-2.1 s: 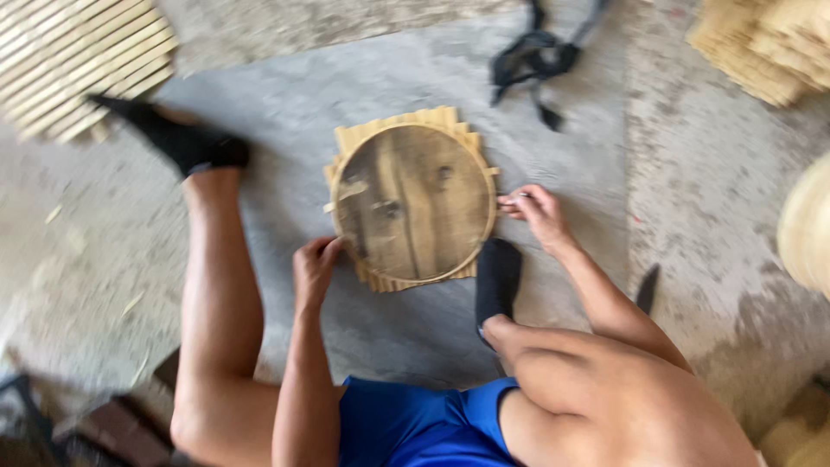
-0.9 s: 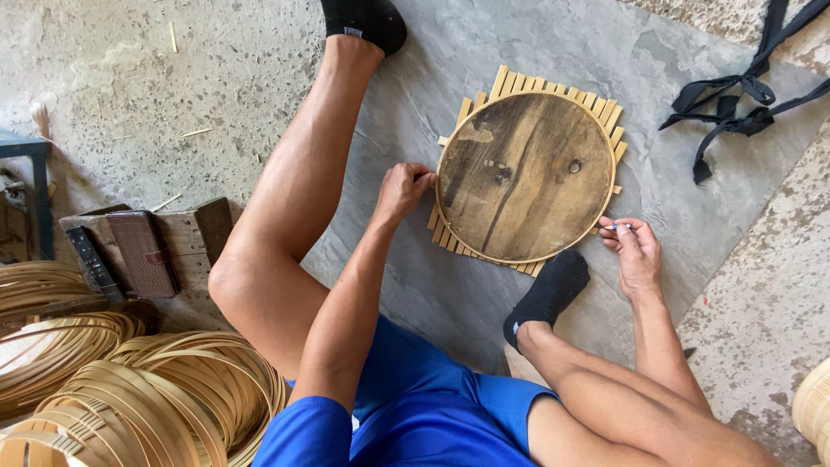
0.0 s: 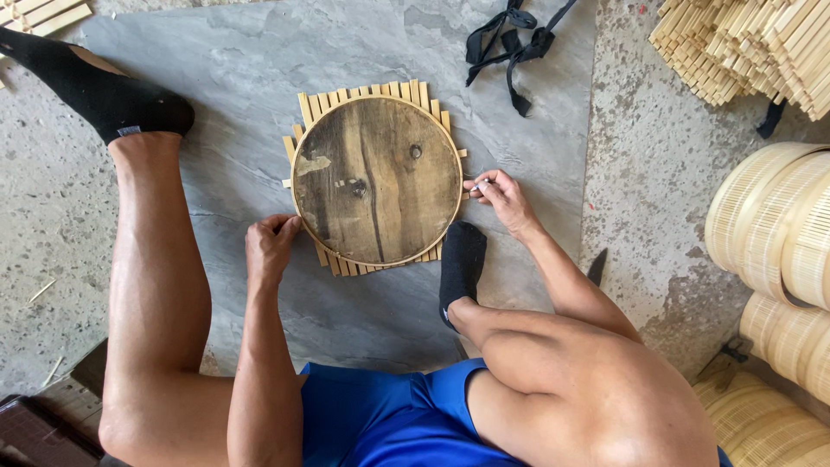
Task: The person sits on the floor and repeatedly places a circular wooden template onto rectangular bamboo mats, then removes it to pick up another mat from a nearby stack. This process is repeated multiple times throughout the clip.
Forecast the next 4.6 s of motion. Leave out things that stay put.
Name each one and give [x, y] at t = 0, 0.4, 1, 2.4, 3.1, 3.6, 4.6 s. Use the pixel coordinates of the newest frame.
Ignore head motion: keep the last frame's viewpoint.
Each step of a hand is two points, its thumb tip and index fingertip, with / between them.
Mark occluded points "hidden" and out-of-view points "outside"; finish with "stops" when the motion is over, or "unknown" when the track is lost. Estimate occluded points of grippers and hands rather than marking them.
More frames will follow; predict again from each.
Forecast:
round wooden template: [377, 180] [387, 180] [356, 187] [364, 183] [371, 187] [371, 186] [371, 178]
small blue and white pen: [481, 185] [487, 184] [267, 130] [318, 101] [450, 144] [466, 181] hidden
left hand: [296, 218]/[293, 216] [301, 217]/[299, 215] [352, 194]/[338, 154] [357, 192]/[345, 147] [365, 197]/[359, 147] [385, 224]/[359, 150] [362, 190]/[349, 142]
right hand: [481, 184]/[476, 185] [491, 185]/[486, 188] [276, 144]/[276, 134] [322, 97]/[316, 93] [455, 145]/[459, 142] [470, 183]/[472, 180] [308, 259]/[300, 248]

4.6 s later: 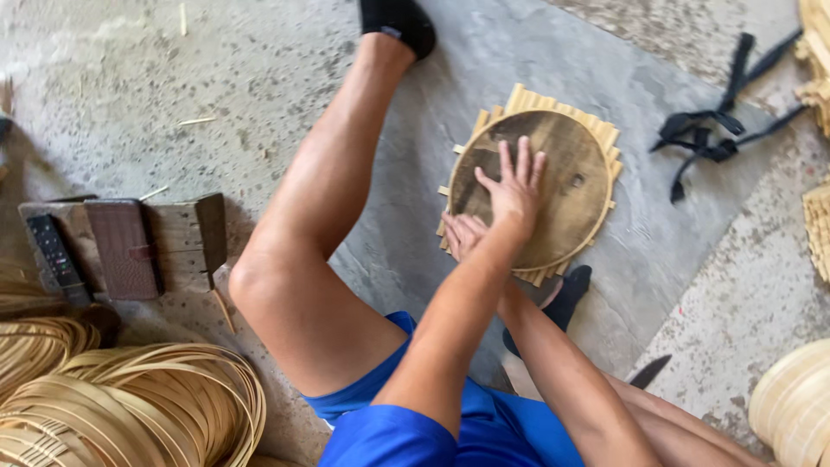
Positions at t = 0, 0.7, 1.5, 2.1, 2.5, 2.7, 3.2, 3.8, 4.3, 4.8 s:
round wooden template: [530, 189] [533, 182] [523, 182] [518, 183] [516, 182] [515, 183] [533, 197] [678, 258] stops
small blue and white pen: hidden hidden hidden [527, 277] [566, 262] [604, 236] [634, 236] [722, 296] [598, 251] [579, 250]
left hand: [523, 195]/[541, 150] [527, 190]/[543, 140] [517, 188]/[534, 147] [507, 202]/[539, 145] [505, 226]/[530, 149] [503, 230]/[526, 152] [464, 177]/[449, 158] [626, 255]/[621, 235] [464, 163]/[454, 151] [464, 152]/[465, 153]
right hand: [451, 227]/[450, 214] [443, 229]/[444, 218] [454, 264]/[453, 252] [535, 294]/[530, 286] [572, 273]/[572, 273] [608, 241]/[607, 245] [647, 233]/[633, 233] [736, 299]/[722, 297] [610, 252]/[595, 251] [590, 243]/[576, 235]

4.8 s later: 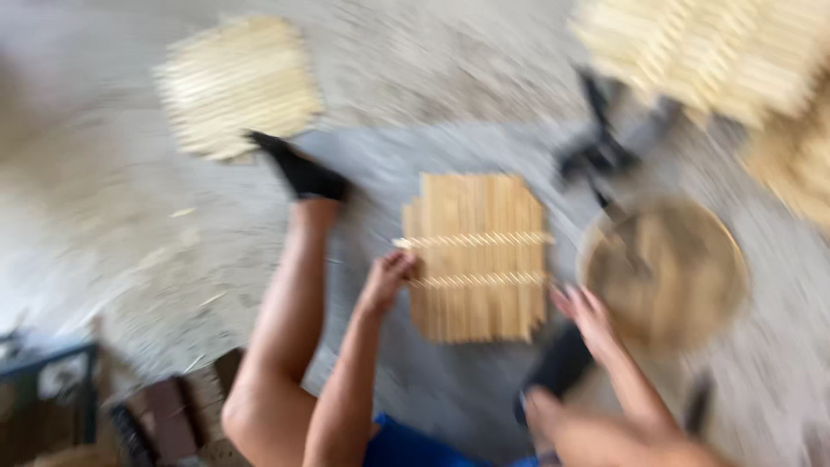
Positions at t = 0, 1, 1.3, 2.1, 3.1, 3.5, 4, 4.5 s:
round wooden template: [664, 272] [664, 272] [664, 272] [664, 272] [664, 272] [665, 276] [680, 283] [493, 280]
woven bamboo slat mat: [476, 257] [195, 75] [250, 90] stops
woven bamboo slat mat: [700, 45] [700, 45] [700, 45] [489, 128] [483, 266] [484, 275] stops
small blue and white pen: [560, 302] [517, 314] [522, 319] hidden [560, 274] [740, 322] [744, 341] [567, 329]
left hand: [411, 259]/[416, 258] [232, 111]/[227, 112] [539, 87]/[540, 93] [427, 187]/[436, 175] [412, 278]/[415, 271] [553, 284]/[557, 281] [603, 279]/[604, 275] [416, 288]/[422, 279]
right hand: [571, 291]/[560, 287] [522, 315]/[516, 314] [527, 317]/[521, 316] [592, 307]/[584, 314] [567, 270]/[558, 269] [746, 323]/[740, 320] [755, 344]/[747, 341] [577, 325]/[562, 322]

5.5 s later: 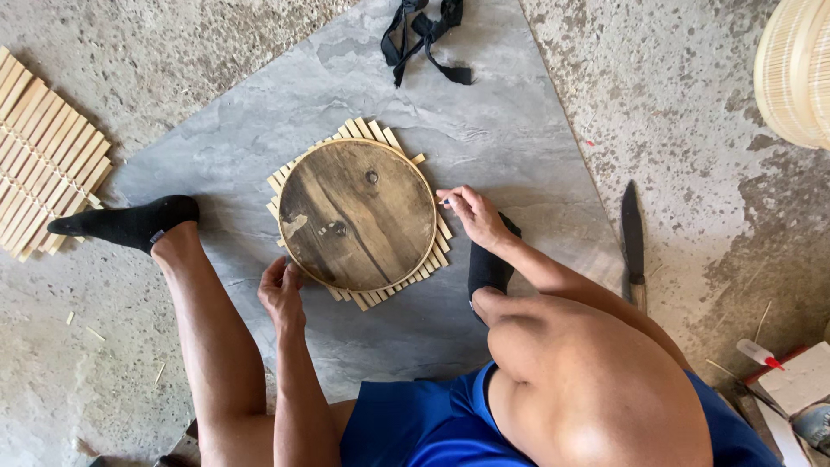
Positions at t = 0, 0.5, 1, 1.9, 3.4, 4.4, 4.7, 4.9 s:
small blue and white pen: [445, 201] [445, 187] [447, 189] [452, 187] stops
left hand: [296, 265]/[291, 259] [301, 266]/[301, 264] [298, 273]/[300, 270] [290, 273]/[293, 269] [306, 272]/[306, 270] [302, 274]/[304, 271] stops
right hand: [451, 197]/[444, 196] [454, 182]/[447, 189] [453, 184]/[445, 189] [455, 183]/[450, 185] [460, 184]/[452, 192] [455, 183]/[447, 191] stops

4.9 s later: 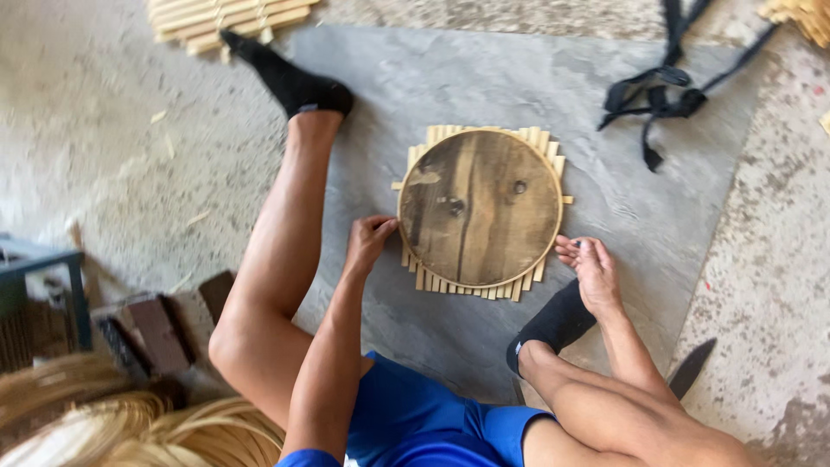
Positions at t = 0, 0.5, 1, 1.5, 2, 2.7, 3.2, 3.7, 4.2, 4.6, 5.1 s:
small blue and white pen: [576, 243] [575, 239] [574, 239] [572, 242] [638, 221] hidden hidden hidden hidden [568, 163] [577, 210]
left hand: [395, 221]/[395, 221] [394, 217]/[394, 216] [395, 215]/[395, 215] [394, 217]/[394, 216] [448, 225]/[446, 187] [483, 210]/[488, 172] [486, 205]/[488, 167] [485, 208]/[489, 167] [489, 221]/[490, 173] [493, 243]/[491, 173] [491, 245]/[488, 174]
right hand: [586, 242]/[574, 241] [584, 238]/[574, 238] [585, 237]/[574, 237] [579, 241]/[569, 240] [643, 223]/[635, 221] [401, 161]/[400, 157] [412, 153]/[414, 155] [449, 131]/[449, 126] [529, 129]/[529, 125] [572, 169]/[574, 164] [580, 211]/[581, 208]

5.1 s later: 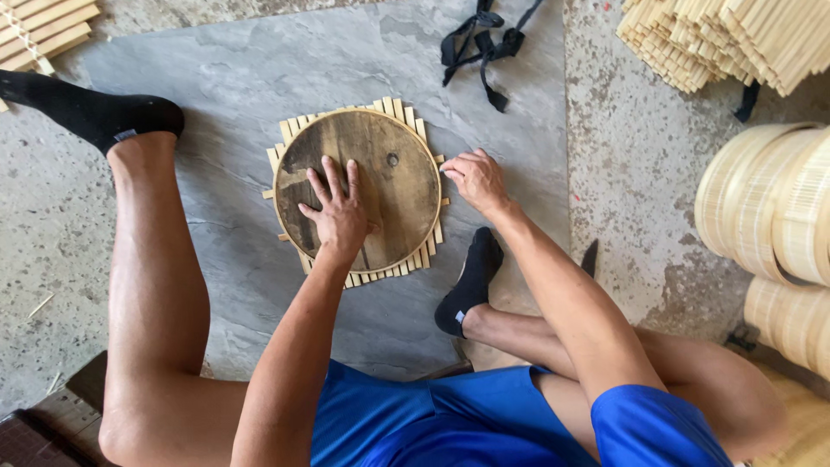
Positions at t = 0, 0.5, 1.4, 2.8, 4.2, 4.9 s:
round wooden template: [358, 191] [357, 192] [343, 182] [344, 177] [356, 182] [522, 111]
small blue and white pen: [444, 171] [448, 214] hidden hidden [489, 130] [579, 125]
left hand: [378, 231]/[350, 160] [380, 225]/[350, 164] [354, 193]/[341, 147] [355, 189]/[344, 142] [339, 202]/[312, 157] [445, 117]/[444, 109]
right hand: [446, 171]/[447, 169] [453, 218]/[454, 213] [280, 250]/[275, 241] [384, 275]/[370, 270] [502, 134]/[498, 133] [587, 128]/[580, 132]

